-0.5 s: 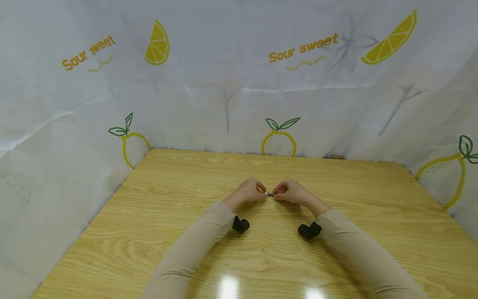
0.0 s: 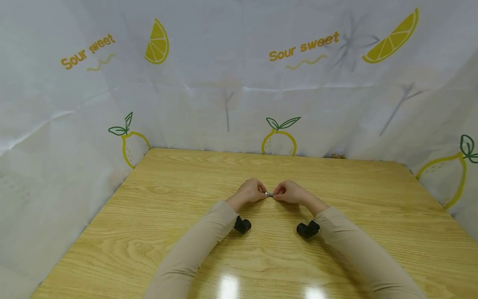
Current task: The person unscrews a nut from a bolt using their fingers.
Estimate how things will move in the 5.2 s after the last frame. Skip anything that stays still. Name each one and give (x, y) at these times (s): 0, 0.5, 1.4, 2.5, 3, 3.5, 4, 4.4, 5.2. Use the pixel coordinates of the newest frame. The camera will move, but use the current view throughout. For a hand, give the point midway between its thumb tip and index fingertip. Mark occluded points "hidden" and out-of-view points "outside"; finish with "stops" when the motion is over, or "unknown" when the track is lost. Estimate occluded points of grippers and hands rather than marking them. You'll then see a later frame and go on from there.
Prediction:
silver metal bolt: (270, 195) (268, 190) (265, 180) (266, 184) (264, 185) (263, 184) (267, 184) (263, 183) (262, 183)
small silver nut: (268, 195) (267, 190) (263, 180) stops
left hand: (272, 196) (272, 192) (266, 181) stops
right hand: (280, 198) (279, 193) (276, 182) (278, 185) (271, 187) (271, 186) (270, 186) (270, 185) (270, 182)

